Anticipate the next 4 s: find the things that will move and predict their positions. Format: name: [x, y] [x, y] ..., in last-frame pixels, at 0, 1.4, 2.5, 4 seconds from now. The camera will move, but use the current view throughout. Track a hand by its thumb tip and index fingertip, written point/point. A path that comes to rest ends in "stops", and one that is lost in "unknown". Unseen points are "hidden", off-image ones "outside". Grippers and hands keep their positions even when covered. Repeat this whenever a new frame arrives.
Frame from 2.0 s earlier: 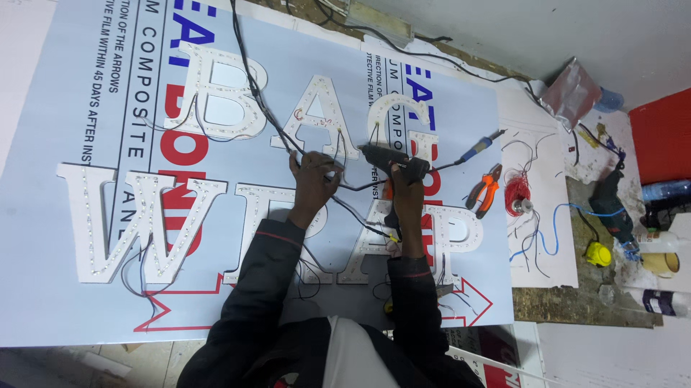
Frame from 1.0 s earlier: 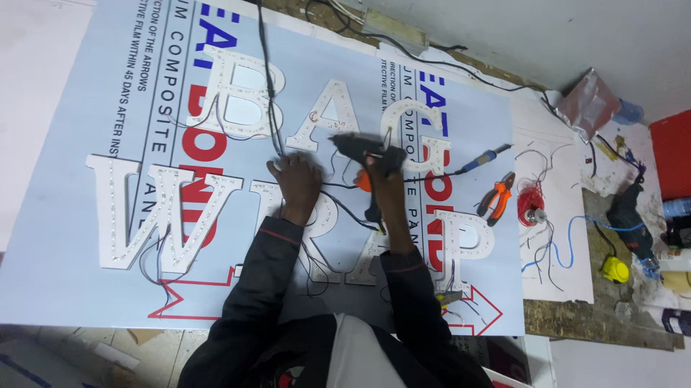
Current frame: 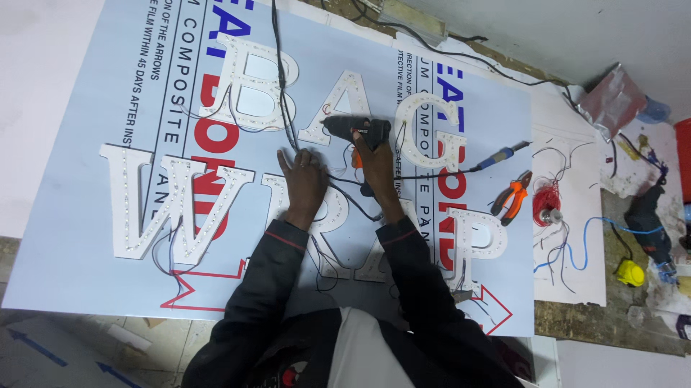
black hot glue gun with orange trigger: [360, 130] [364, 116] [368, 120] [376, 127]
left hand: [325, 167]/[317, 159] [323, 165]/[316, 163] [322, 165]/[315, 162] [283, 148]/[283, 146]
right hand: [358, 134]/[353, 146] [361, 118]/[360, 123] [365, 124]/[365, 126] [385, 133]/[373, 137]

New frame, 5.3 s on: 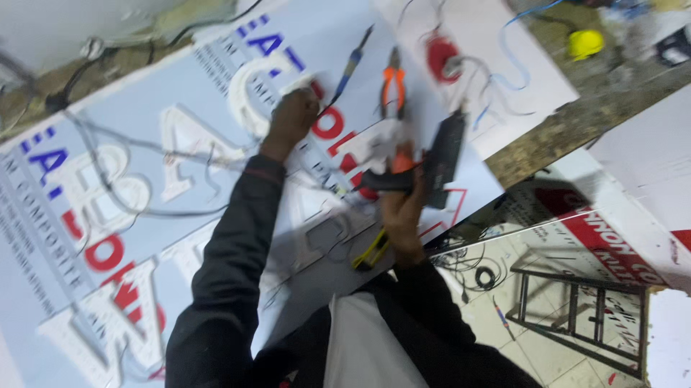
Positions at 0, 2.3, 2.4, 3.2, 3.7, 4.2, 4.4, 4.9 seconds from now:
black hot glue gun with orange trigger: [441, 162] [494, 150] [501, 150] [472, 106] [282, 123] [93, 189] [80, 187] [82, 185]
blue-handled soldering iron: [353, 61] hidden hidden [345, 19] stops
right hand: [421, 166]/[417, 153] [468, 175]/[470, 154] [473, 175]/[477, 155] [454, 135]/[451, 129] [296, 151]/[292, 138] [91, 199]/[110, 204] [73, 191]/[103, 201] [78, 191]/[100, 192]

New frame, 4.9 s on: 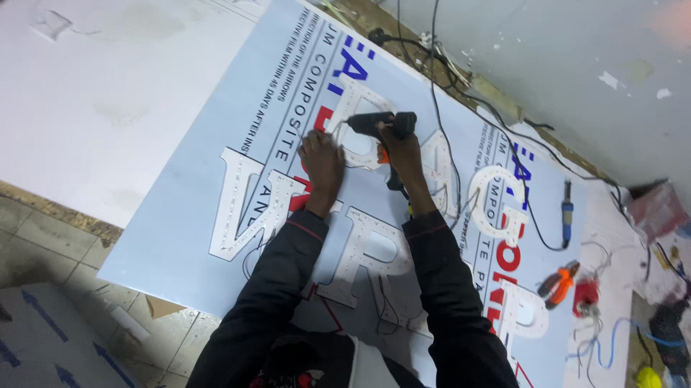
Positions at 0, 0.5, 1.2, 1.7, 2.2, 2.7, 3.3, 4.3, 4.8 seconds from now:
black hot glue gun with orange trigger: [383, 125] [382, 128] [381, 133] [388, 124] [385, 92] [395, 91] [424, 108] [426, 126] [428, 129]
right hand: [379, 126]/[381, 138] [380, 126]/[379, 140] [378, 129]/[376, 144] [380, 121]/[380, 128] [380, 90]/[380, 102] [390, 91]/[392, 103] [416, 104]/[420, 116] [422, 124]/[420, 133] [423, 126]/[424, 134]

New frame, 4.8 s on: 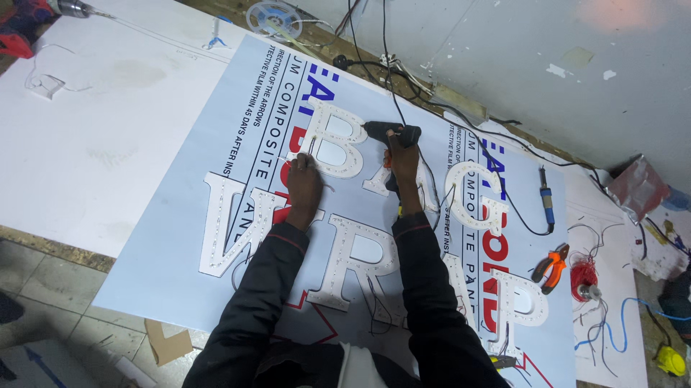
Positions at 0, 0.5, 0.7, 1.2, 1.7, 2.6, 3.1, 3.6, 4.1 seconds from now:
black hot glue gun with orange trigger: [393, 134] [391, 138] [393, 139] [391, 142] [379, 151] [379, 155] [385, 168] [381, 174] [384, 177]
right hand: [387, 131]/[390, 138] [387, 137]/[389, 141] [387, 137]/[390, 139] [387, 142]/[392, 142] [374, 148]/[376, 152] [374, 156]/[376, 164] [381, 167]/[379, 183] [376, 176]/[379, 191] [378, 182]/[380, 191]

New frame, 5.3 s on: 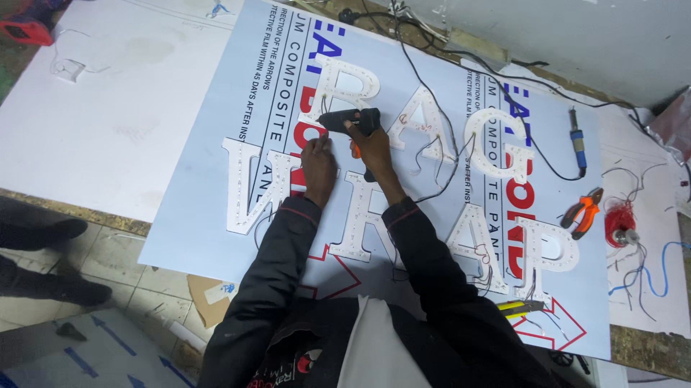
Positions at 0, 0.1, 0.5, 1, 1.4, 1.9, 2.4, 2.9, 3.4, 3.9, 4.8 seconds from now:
black hot glue gun with orange trigger: [352, 121] [349, 120] [346, 119] [352, 144] [315, 163] [317, 162] [309, 176] [314, 182] [320, 184] [309, 197] [315, 201]
left hand: [329, 154]/[329, 140] [327, 155]/[328, 142] [329, 156]/[329, 143] [305, 187]/[300, 178] [241, 217]/[235, 209] [236, 224]/[226, 214] [234, 224]/[233, 215] [235, 225]/[233, 215] [235, 226]/[235, 216] [235, 226]/[236, 217] [275, 232]/[269, 225]
right hand: [349, 124]/[350, 130] [345, 123]/[346, 127] [341, 119]/[346, 132] [346, 150]/[348, 151] [317, 164]/[318, 179] [314, 162]/[317, 183] [305, 176]/[313, 201] [308, 183]/[319, 206] [318, 190]/[323, 204] [307, 201]/[313, 217] [311, 205]/[319, 223]

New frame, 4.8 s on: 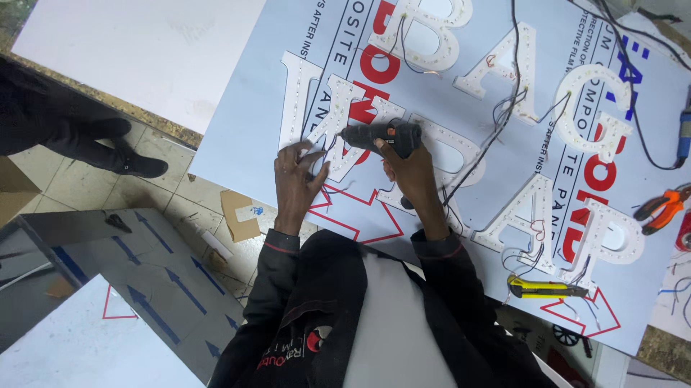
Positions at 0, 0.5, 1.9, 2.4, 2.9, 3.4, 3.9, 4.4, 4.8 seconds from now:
black hot glue gun with orange trigger: [383, 137] [381, 137] [382, 165] [383, 171] [409, 157] [411, 156] [425, 145] [421, 138] [429, 134]
right hand: [377, 141]/[382, 162] [379, 143]/[383, 156] [380, 170]/[385, 184] [382, 174]/[389, 187] [399, 164]/[402, 169] [410, 162]/[405, 178] [423, 154]/[418, 165] [419, 140]/[417, 149] [427, 139]/[422, 157]

